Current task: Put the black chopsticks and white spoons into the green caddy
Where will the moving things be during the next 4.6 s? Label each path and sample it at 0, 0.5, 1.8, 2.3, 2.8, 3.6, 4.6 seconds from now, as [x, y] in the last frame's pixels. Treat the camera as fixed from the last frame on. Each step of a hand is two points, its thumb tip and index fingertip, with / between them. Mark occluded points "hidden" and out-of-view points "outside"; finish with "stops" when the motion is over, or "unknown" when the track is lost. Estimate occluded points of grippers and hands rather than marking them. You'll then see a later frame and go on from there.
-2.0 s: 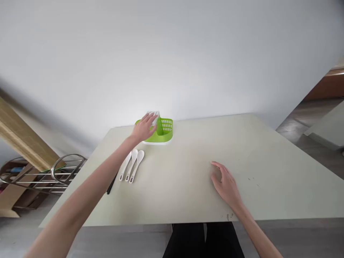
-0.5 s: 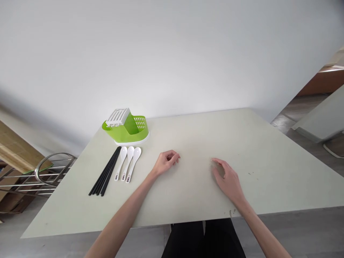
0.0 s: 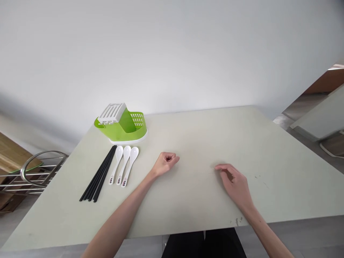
green utensil caddy: [121, 125] [121, 125] [121, 125] [121, 125] [121, 125] [120, 126] [135, 123]
left hand: [180, 158]/[167, 162] [178, 159]/[168, 162] [181, 152]/[166, 158] [182, 153]/[168, 160] [174, 152]/[165, 159] [153, 141]/[148, 133] [159, 146]/[158, 135]
right hand: [223, 171]/[216, 171] [224, 174]/[219, 178] [220, 178]/[219, 186] [221, 179]/[220, 185] [220, 180]/[220, 185] [220, 178]/[217, 184] [219, 177]/[215, 183]

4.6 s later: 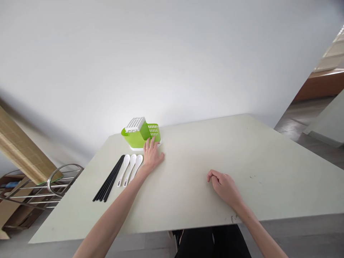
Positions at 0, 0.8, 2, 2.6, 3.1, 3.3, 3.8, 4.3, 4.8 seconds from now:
green utensil caddy: [141, 135] [169, 134] [186, 128] stops
three white spoons: [130, 168] [130, 168] [134, 168] [141, 163] [191, 159] [205, 157] [211, 160] stops
pair of black chopsticks: [107, 178] [107, 178] [107, 178] [107, 178] [107, 178] [107, 178] [107, 178] [115, 176] [166, 169]
pair of black chopsticks: [114, 179] [114, 179] [114, 179] [114, 179] [114, 179] [114, 179] [114, 179] [117, 178] [168, 172]
pair of black chopsticks: [111, 178] [111, 178] [111, 178] [111, 178] [111, 178] [111, 178] [111, 178] [116, 177] [167, 171]
left hand: [161, 153]/[161, 144] [159, 138]/[156, 130] [137, 167]/[136, 155] [148, 169]/[149, 157] [200, 167]/[200, 154] [216, 166]/[216, 153] [174, 162]/[176, 153] [117, 179]/[120, 167] [169, 175]/[168, 162]
right hand: [214, 178]/[211, 184] [214, 177]/[210, 182] [214, 178]/[211, 184] [214, 178]/[211, 184] [218, 171]/[214, 170] [222, 167]/[221, 162] [221, 168]/[223, 161] stops

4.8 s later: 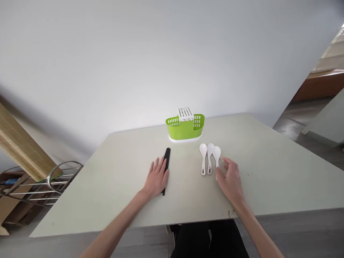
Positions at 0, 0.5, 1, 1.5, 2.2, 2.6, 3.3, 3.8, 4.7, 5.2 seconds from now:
pair of black chopsticks: [165, 166] [179, 169] [175, 169] [175, 169] [175, 169] [173, 169] [173, 168] [167, 167] [151, 156] [150, 157]
pair of black chopsticks: [167, 169] [182, 169] stops
pair of black chopsticks: [166, 168] [180, 169] [178, 170] stops
left hand: [168, 171]/[167, 159] [180, 165]/[178, 155] [167, 153]/[167, 149] [173, 156]/[171, 150] [176, 162]/[173, 151] [175, 161]/[173, 151] [173, 160]/[170, 154] [169, 158]/[168, 155] [160, 152]/[160, 154] [159, 151]/[159, 155]
right hand: [218, 167]/[222, 159] [218, 167]/[221, 160] [218, 167]/[220, 160] [207, 146]/[204, 136] [196, 137]/[194, 131] [198, 140]/[195, 133] [216, 145]/[218, 135] [231, 151]/[232, 146] stops

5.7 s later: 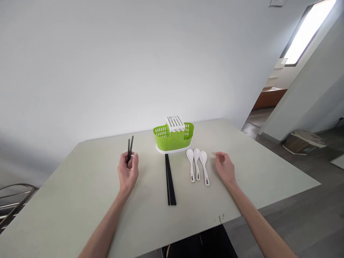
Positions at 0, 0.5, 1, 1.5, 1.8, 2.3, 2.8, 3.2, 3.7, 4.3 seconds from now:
pair of black chopsticks: [130, 152] [124, 161] [138, 167] [152, 177] [155, 178] [164, 104] [159, 123] [162, 124] [164, 123] [164, 123]
left hand: [136, 155]/[134, 156] [128, 153]/[124, 168] [142, 155]/[137, 169] [160, 175]/[149, 185] [164, 177]/[153, 188] [160, 166]/[153, 176] [161, 166]/[153, 176] [161, 166]/[153, 177] [161, 165]/[152, 175] [158, 163]/[151, 173]
right hand: [216, 159]/[216, 154] [217, 159]/[217, 155] [216, 157]/[216, 152] [148, 170]/[147, 164] [149, 165]/[158, 173] [168, 77]/[173, 92] [153, 111]/[158, 116] [159, 113]/[162, 117] [158, 125]/[155, 127] [169, 173]/[172, 172]

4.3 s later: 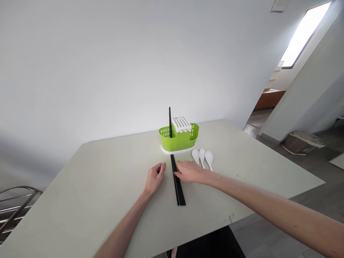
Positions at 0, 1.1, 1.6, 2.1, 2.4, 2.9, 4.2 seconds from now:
pair of black chopsticks: [179, 182] [181, 182] [185, 179] [185, 187] [185, 194] [191, 194] [162, 118]
left hand: [166, 163]/[159, 173] [168, 166]/[161, 176] [168, 167]/[160, 176] [168, 167]/[162, 177] [173, 168]/[176, 169] [181, 166]/[183, 169] [159, 106]/[159, 113]
right hand: [176, 173]/[179, 172] [174, 173]/[180, 180] [178, 173]/[180, 172] unknown

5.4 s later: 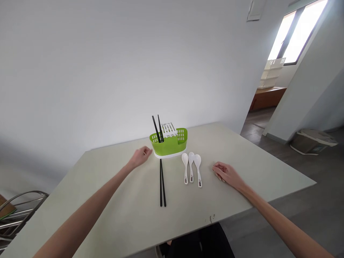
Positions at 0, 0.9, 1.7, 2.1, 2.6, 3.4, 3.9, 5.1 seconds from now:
pair of black chopsticks: [162, 183] [146, 191] [161, 165] [159, 169] [159, 172] [142, 150] [139, 128] [152, 129]
left hand: [153, 149]/[150, 153] [149, 183]/[151, 185] [163, 167]/[161, 167] [160, 173]/[159, 172] [160, 172]/[160, 174] [141, 150]/[141, 151] [139, 126]/[136, 127] [154, 131]/[151, 132]
right hand: [212, 168]/[215, 173] [213, 168]/[216, 173] [187, 189]/[188, 193] [181, 191]/[182, 195] [177, 192]/[173, 185] [196, 177]/[192, 171] [223, 169]/[224, 162] [222, 169]/[223, 163]

